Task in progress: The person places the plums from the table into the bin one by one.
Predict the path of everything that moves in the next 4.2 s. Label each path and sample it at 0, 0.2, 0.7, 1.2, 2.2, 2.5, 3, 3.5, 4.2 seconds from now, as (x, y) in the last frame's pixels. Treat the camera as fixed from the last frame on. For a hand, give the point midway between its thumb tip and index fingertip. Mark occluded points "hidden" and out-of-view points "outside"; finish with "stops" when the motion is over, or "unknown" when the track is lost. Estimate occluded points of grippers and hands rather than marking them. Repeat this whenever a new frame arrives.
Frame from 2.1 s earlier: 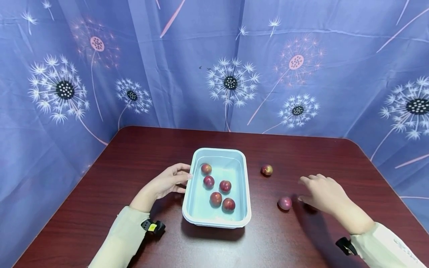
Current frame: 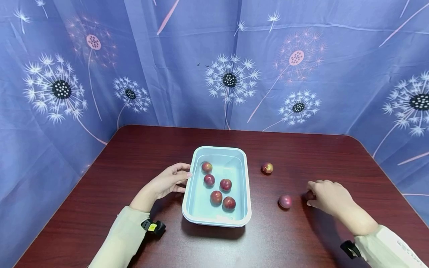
red-yellow plum: (311, 196) (308, 194) (299, 188) (292, 181) (260, 162) (247, 160) (229, 162) (225, 163) (221, 168)
right hand: (311, 200) (309, 198) (301, 192) (294, 185) (260, 161) (248, 159) (230, 162) (228, 166) (222, 170)

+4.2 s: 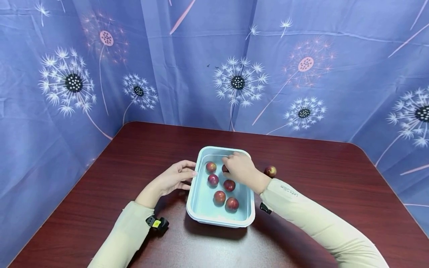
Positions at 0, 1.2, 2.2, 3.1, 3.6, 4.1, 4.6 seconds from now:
right hand: (228, 171) (226, 173) (231, 162) (252, 162) (264, 171) (273, 183) (281, 196)

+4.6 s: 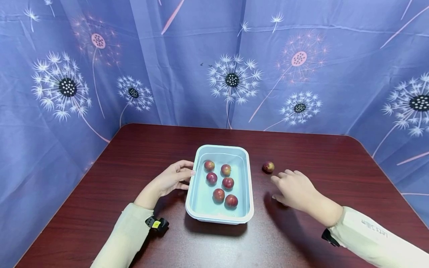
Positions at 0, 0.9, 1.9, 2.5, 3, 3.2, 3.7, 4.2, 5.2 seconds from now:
purple-red plum: (285, 200) (283, 199) (283, 196) (280, 189) (276, 182) (274, 180) (266, 179) (256, 177) (234, 180)
right hand: (278, 192) (284, 200) (285, 199) (282, 193) (276, 185) (274, 184) (265, 180) (254, 178) (232, 182)

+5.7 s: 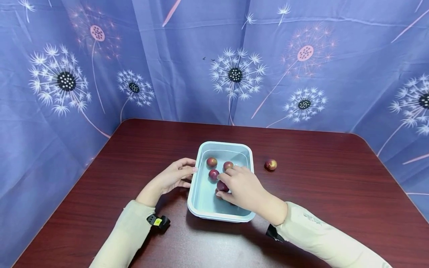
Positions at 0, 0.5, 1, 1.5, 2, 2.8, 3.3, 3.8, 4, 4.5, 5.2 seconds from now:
purple-red plum: (223, 186) (217, 192) (215, 196) (214, 197) (209, 201) stops
right hand: (221, 187) (216, 195) (214, 199) (214, 199) (214, 198) (221, 181) (232, 166) (250, 152) (256, 148) (265, 146) (271, 151)

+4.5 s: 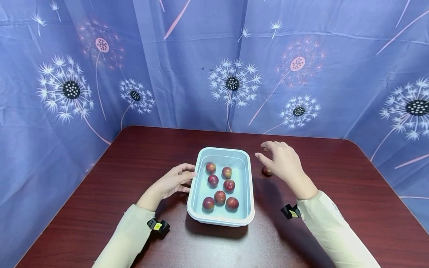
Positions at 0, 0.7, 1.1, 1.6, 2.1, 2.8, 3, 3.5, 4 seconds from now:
red-yellow plum: (267, 171) (267, 171) (267, 171) (267, 171) (268, 169) (268, 169) (268, 167) (269, 163) (267, 158)
right hand: (262, 150) (268, 155) (269, 160) (269, 166) (269, 170) (270, 169) (270, 167) (270, 163) (268, 159)

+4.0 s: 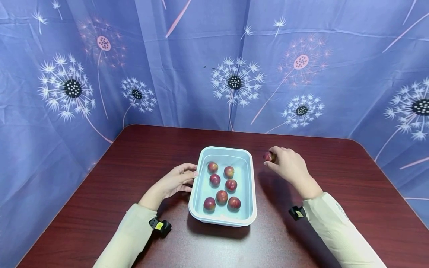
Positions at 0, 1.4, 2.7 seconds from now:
red-yellow plum: (269, 158) (250, 161) (237, 173)
right hand: (270, 159) (252, 162) (238, 176)

